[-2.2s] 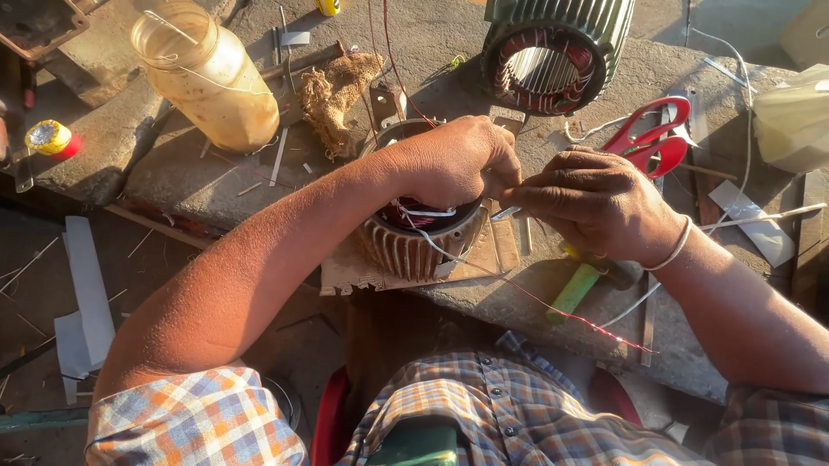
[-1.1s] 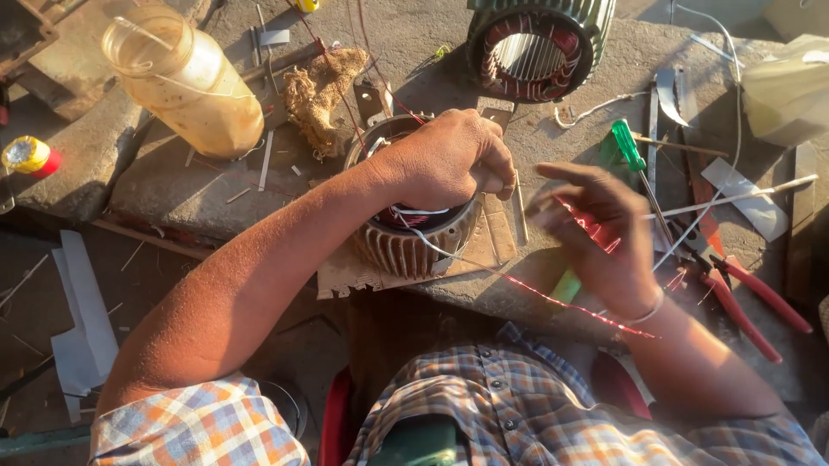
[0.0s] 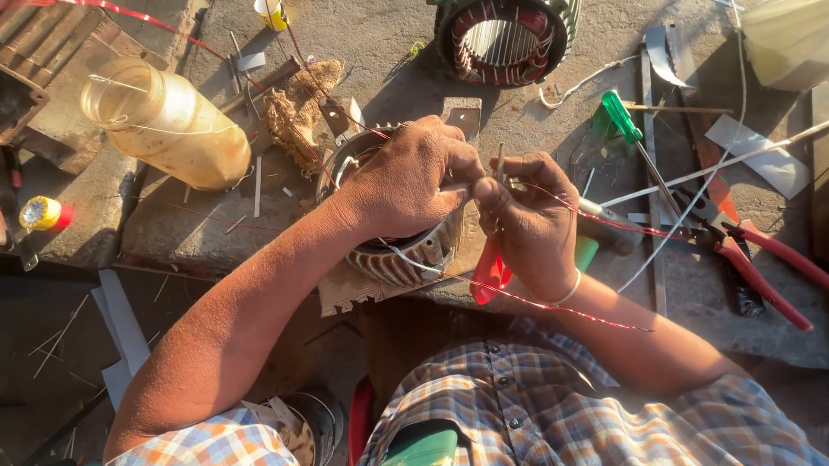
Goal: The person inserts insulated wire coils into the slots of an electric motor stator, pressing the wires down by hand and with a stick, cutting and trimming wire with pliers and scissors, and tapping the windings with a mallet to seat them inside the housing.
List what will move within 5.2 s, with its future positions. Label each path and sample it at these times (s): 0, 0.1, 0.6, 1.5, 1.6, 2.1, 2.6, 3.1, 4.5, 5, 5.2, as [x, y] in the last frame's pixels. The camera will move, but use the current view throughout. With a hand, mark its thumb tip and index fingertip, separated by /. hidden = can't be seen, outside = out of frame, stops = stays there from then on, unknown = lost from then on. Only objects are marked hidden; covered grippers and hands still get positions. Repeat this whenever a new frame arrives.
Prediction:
red-handled scissors: [492, 259] [495, 269] [650, 155] [705, 132] [652, 170] [600, 210] [560, 240] [557, 211] hidden [544, 198] [573, 212]
reddish copper lead wire: [563, 202] [582, 240] [603, 268] [592, 221] [591, 216] hidden hidden hidden hidden [621, 128] [624, 126]
left hand: [468, 198]/[473, 188] [462, 195]/[466, 187] [471, 183]/[477, 176] [480, 151]/[488, 144] [482, 151]/[490, 146] [495, 147]/[503, 145] [515, 130]/[508, 125] [510, 118]/[515, 113] [521, 105]/[522, 105] [521, 119]/[526, 99] [526, 123]/[521, 114]
right hand: [485, 191]/[495, 179] [484, 196]/[495, 188] [495, 220]/[498, 195] [539, 178]/[539, 152] [519, 173]/[528, 145] [522, 168]/[533, 154] [533, 175]/[530, 132] [548, 129]/[543, 99] [565, 99]/[555, 77] [555, 127]/[540, 109] [578, 136]/[563, 121]

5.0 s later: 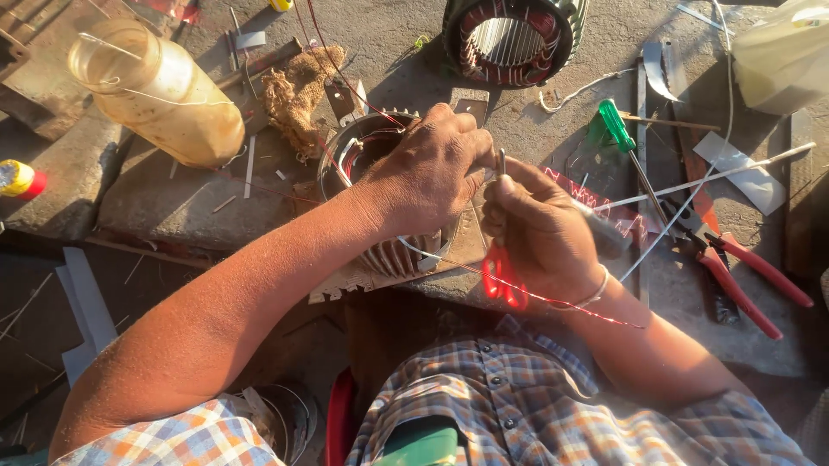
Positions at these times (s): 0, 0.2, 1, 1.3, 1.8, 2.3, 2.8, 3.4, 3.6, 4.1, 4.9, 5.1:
red-handled scissors: [500, 252] [527, 269] [535, 261] [616, 175] [632, 158] [648, 141] [748, 143] [676, 159] [679, 161] [810, 210] [685, 212] [689, 207]
long white insulating tube: [706, 179] [706, 179] [706, 179] [706, 179] [706, 179] [706, 179] [706, 179] [706, 179] [706, 179] [731, 160] [743, 158] [741, 159]
reddish copper lead wire: [576, 192] [579, 192] [560, 259] [582, 269] [573, 258] [591, 256] [610, 255] [627, 136] stops
left hand: [480, 176]/[486, 157] [484, 180]/[480, 171] [478, 173]/[483, 167] [466, 176]/[482, 162] [482, 161]/[485, 163] [479, 148]/[483, 154] [481, 156]/[491, 156] [535, 322]/[551, 317] [625, 191]/[632, 183] [625, 185]/[617, 177] [642, 178]/[629, 143] [639, 177]/[626, 144]
right hand: [513, 187]/[500, 166] [535, 197]/[522, 178] [534, 203]/[550, 194] [491, 186]/[510, 165] [547, 184]/[560, 163] [541, 175]/[532, 130] [624, 166]/[613, 143] [721, 155]/[717, 137] [699, 184]/[698, 154] [786, 248]/[752, 230] [719, 237]/[660, 249] [724, 236]/[662, 252]

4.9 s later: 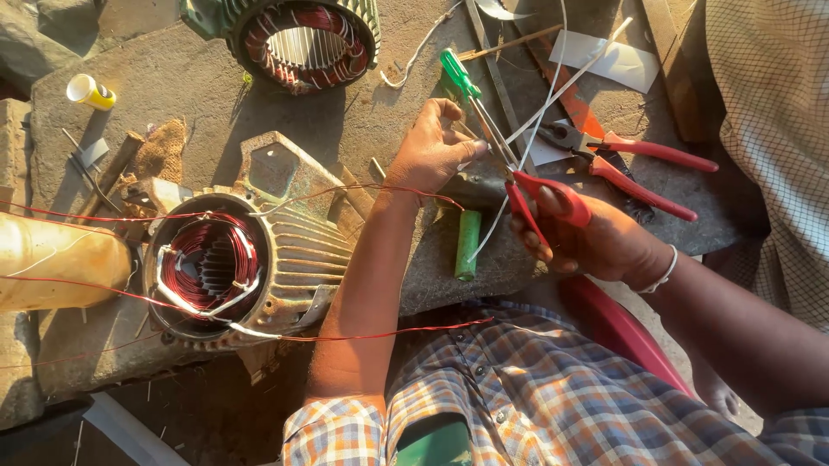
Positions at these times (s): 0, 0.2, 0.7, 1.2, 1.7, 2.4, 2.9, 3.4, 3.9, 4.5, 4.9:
red-handled scissors: [514, 179] [515, 173] [518, 149] [360, 247] stops
short white insulating sleeve: [482, 148] [485, 147] [460, 238] [167, 444] hidden hidden outside [63, 374] [83, 375] [140, 343] [172, 325]
long white insulating tube: [567, 83] [569, 82] [502, 165] stops
twisted copper lead wire: [363, 337] [363, 337] [363, 337] [176, 381] outside outside [55, 374] [142, 347] [153, 350] [128, 353] [80, 269]
left hand: [483, 146]/[461, 112] [482, 144]/[462, 113] [446, 249]/[455, 230] [174, 444]/[180, 426] outside outside outside [88, 376]/[86, 362] [108, 372]/[106, 376] [176, 346]/[159, 345] [195, 341]/[180, 335]
right hand: [556, 189]/[520, 216] [559, 187]/[522, 219] [542, 158]/[535, 126] [165, 306]/[143, 298] outside outside [116, 394]/[87, 368] [166, 351]/[153, 337] [175, 348]/[170, 326] [47, 397]/[50, 397] [60, 346]/[79, 346]

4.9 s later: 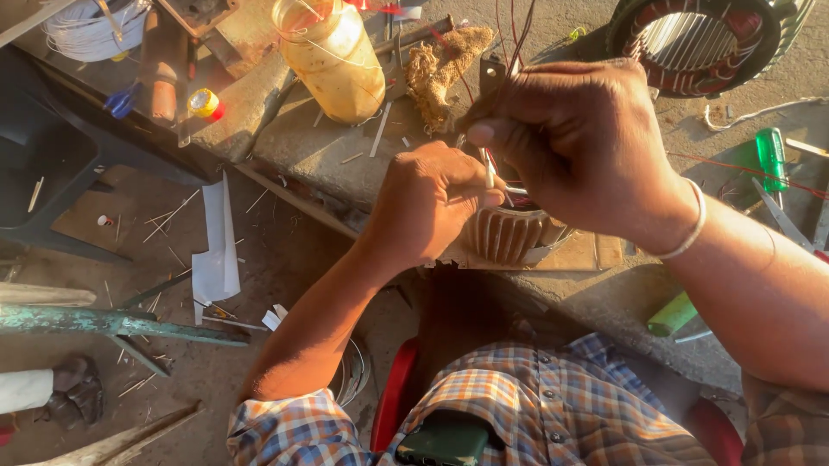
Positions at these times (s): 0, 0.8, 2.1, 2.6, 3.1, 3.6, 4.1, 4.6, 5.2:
short white insulating sleeve: [491, 175] [552, 200] hidden hidden hidden hidden hidden hidden hidden
twisted copper lead wire: [505, 84] [703, 136] [663, 207] [686, 203] [694, 188] [623, 236] hidden hidden hidden
left hand: [492, 199]/[490, 186] [547, 189]/[567, 169] [572, 212]/[595, 186] [577, 207]/[578, 194] [579, 206]/[579, 195] [579, 203]/[579, 194] [574, 198]/[578, 189] [574, 201]/[577, 193] [581, 206]/[579, 192]
right hand: [496, 127]/[499, 137] [681, 175]/[672, 147] [598, 215]/[585, 217] [603, 207]/[591, 211] [679, 197]/[661, 197] [626, 234]/[637, 231] [622, 197]/[623, 203] [671, 244]/[666, 234] [680, 182]/[681, 178]

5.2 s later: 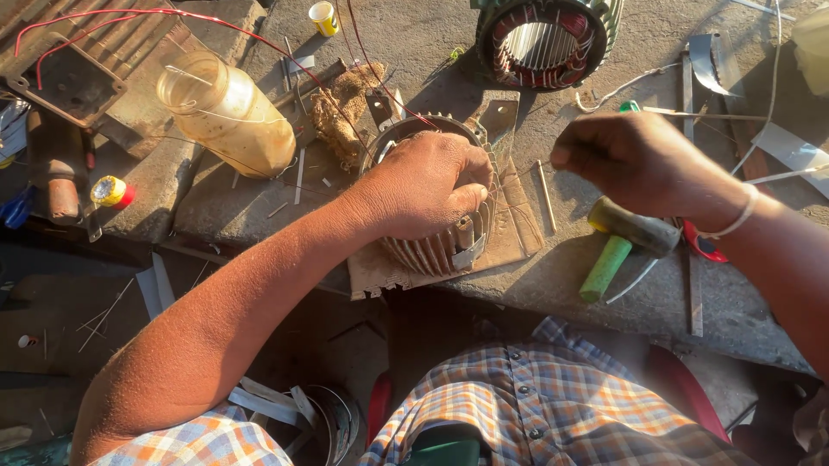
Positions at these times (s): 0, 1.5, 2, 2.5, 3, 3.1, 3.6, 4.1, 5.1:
twisted copper lead wire: hidden [522, 213] [518, 208] [514, 203] hidden hidden hidden [523, 205] [510, 189]
right hand: [557, 154]/[559, 151] [520, 190]/[532, 184] [514, 202]/[489, 186] [553, 226]/[577, 230] [515, 196]/[499, 187] [516, 203]/[505, 196] [527, 186]/[498, 182] [538, 208]/[532, 193] [527, 212]/[530, 211]

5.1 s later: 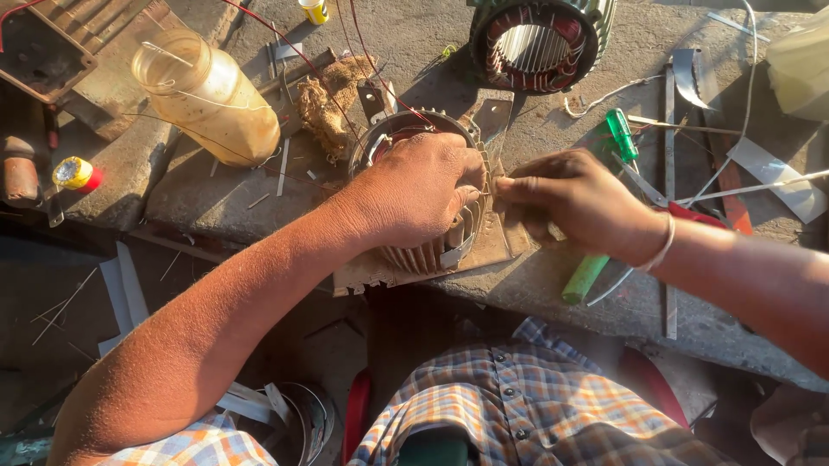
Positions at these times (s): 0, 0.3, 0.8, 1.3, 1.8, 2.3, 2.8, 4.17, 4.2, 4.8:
red-handled pliers: [763, 269] [763, 269] [753, 277] [805, 246] [603, 212] [594, 205] [590, 237] [639, 224] [653, 223] [605, 202]
twisted copper lead wire: [499, 189] [567, 264] [536, 261] [565, 255] [506, 197] [507, 199] hidden [589, 247] [593, 249] [515, 199]
reddish copper lead wire: hidden hidden [546, 159] [565, 151] [588, 141] [589, 149] hidden [567, 181] [570, 181] hidden
left hand: [474, 198]/[468, 178] [470, 205]/[470, 186] [450, 208]/[443, 199] [475, 202]/[474, 181] [492, 197]/[484, 181] [490, 196]/[485, 183] [493, 203]/[486, 194] stops
right hand: [515, 213]/[517, 212] [684, 164]/[659, 157] [761, 334]/[773, 255] [753, 286]/[745, 250] [626, 252]/[599, 187] [617, 242]/[605, 189] [635, 271]/[619, 275] [669, 252]/[649, 204] [679, 246]/[667, 192] [621, 224]/[626, 172]

